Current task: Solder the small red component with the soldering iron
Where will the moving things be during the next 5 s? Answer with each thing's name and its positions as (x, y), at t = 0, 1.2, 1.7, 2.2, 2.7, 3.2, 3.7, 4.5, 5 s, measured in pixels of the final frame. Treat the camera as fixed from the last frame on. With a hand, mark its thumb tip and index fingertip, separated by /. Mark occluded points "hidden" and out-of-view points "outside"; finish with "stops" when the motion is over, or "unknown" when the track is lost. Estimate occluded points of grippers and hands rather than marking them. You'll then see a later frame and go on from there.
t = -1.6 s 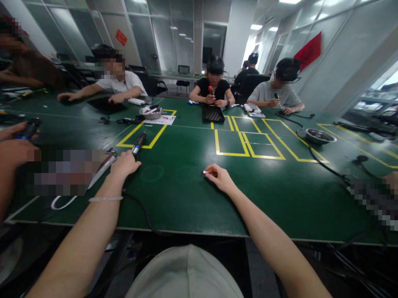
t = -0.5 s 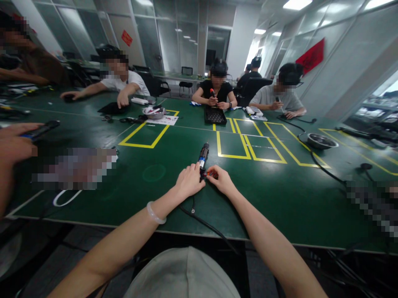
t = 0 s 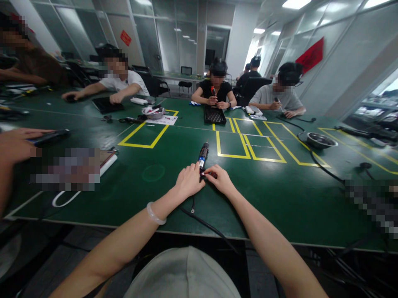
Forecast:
black corded soldering iron with blue label: (203, 160) (201, 157) (169, 150) (145, 145) (145, 146) (147, 143) (143, 148) stops
small red component: (203, 173) hidden hidden hidden (140, 158) (143, 152) (205, 168) (205, 173) (206, 174)
left hand: (203, 179)/(200, 164) (200, 174)/(200, 160) (167, 165)/(164, 154) (143, 159)/(139, 150) (144, 159)/(137, 157) (148, 154)/(146, 153) (205, 171)/(209, 166) (205, 177)/(211, 168) (171, 158)/(169, 151)

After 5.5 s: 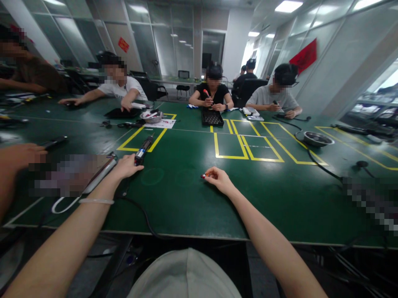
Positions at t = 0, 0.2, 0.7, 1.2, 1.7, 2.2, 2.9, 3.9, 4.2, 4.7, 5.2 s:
black corded soldering iron with blue label: (142, 151) (147, 152) (187, 157) (203, 162) (202, 163) (202, 162) (201, 161) (146, 153) (146, 153) (144, 153) (142, 155)
small red component: (203, 176) (202, 177) (203, 176) (205, 175) (202, 176) (203, 176) hidden hidden hidden hidden (191, 169)
left hand: (143, 166)/(137, 160) (151, 168)/(143, 162) (190, 174)/(184, 163) (202, 181)/(200, 167) (201, 181)/(200, 167) (207, 177)/(199, 169) (204, 176)/(200, 165) (145, 166)/(141, 157) unknown

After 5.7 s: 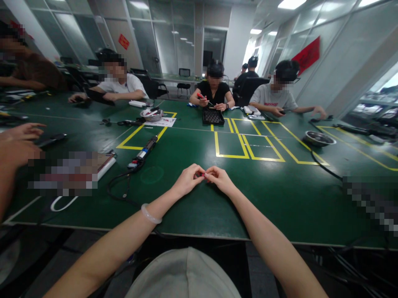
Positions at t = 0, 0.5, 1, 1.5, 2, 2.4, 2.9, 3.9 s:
black corded soldering iron with blue label: (143, 153) (143, 153) (143, 153) (143, 153) (144, 150) (149, 153) (191, 158) (200, 161)
left hand: (205, 177)/(206, 175) (203, 177)/(204, 172) (200, 173)/(203, 165) (185, 166)/(186, 156) (144, 167)/(141, 158) (152, 170)/(149, 162) (192, 179)/(188, 169) (206, 178)/(198, 170)

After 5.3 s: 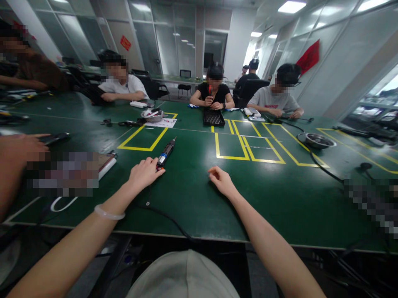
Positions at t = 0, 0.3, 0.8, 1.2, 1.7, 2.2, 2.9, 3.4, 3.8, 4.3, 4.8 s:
black corded soldering iron with blue label: (164, 156) (148, 153) (147, 152) (144, 154) (144, 154) (144, 154) (144, 154) (144, 154) (144, 154) (145, 154) (173, 155)
small red component: hidden hidden (145, 164) (160, 161) (207, 175) (205, 176) stops
left hand: (165, 170)/(158, 162) (149, 165)/(142, 160) (147, 167)/(143, 163) (163, 165)/(162, 164) (206, 179)/(210, 175) (204, 179)/(208, 169) (204, 178)/(204, 176) (203, 177)/(203, 176) (180, 166)/(181, 161) (146, 171)/(143, 161) (174, 173)/(169, 164)

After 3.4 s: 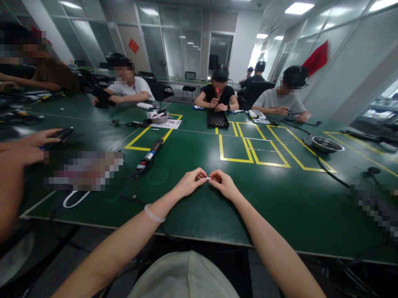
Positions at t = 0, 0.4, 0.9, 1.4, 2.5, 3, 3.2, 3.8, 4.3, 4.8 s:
black corded soldering iron with blue label: (150, 155) (150, 155) (151, 155) (178, 156) (209, 165) (209, 165) (209, 165) (209, 164) (204, 164) (168, 156)
left hand: (207, 179)/(207, 178) (185, 167)/(186, 163) (152, 171)/(148, 161) (179, 174)/(174, 165) (208, 184)/(206, 172) (210, 180)/(206, 169) (210, 179)/(206, 168) (211, 180)/(207, 168) (202, 179)/(200, 166) (167, 169)/(164, 158)
right hand: (209, 181)/(210, 179) (210, 181)/(211, 179) (210, 181)/(211, 179) (210, 181)/(211, 179) (210, 181)/(211, 180) (211, 179)/(211, 179) (212, 178)/(211, 179) (215, 176)/(214, 179) stops

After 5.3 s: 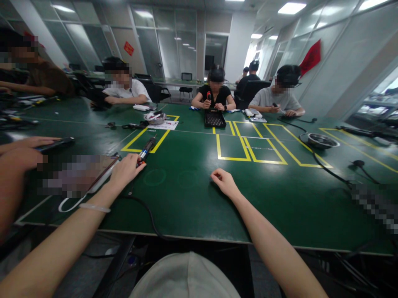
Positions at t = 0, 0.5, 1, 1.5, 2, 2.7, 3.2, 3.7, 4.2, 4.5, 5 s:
black corded soldering iron with blue label: (146, 151) (146, 151) (143, 154) (143, 154) (143, 154) (143, 154) (145, 151) (157, 156) (198, 164) (202, 166) (201, 166)
small red component: hidden (142, 162) (189, 166) (205, 178) (205, 176) (204, 178) (204, 179) (204, 179) (206, 177) (205, 179) (203, 181)
left hand: (145, 164)/(141, 160) (145, 163)/(141, 162) (191, 164)/(194, 163) (204, 176)/(210, 173) (205, 178)/(204, 175) (187, 167)/(190, 160) (147, 166)/(141, 155) (163, 169)/(158, 159) (199, 183)/(199, 166) (203, 186)/(203, 167) (204, 185)/(202, 168)
right hand: (213, 176)/(212, 178) (212, 176)/(211, 179) (210, 177)/(210, 179) (207, 176)/(208, 179) (206, 180)/(207, 177) (207, 181)/(208, 178) (207, 182)/(208, 179) (206, 182)/(207, 179) (208, 181)/(209, 178) (207, 183)/(207, 180) (205, 183)/(204, 181)

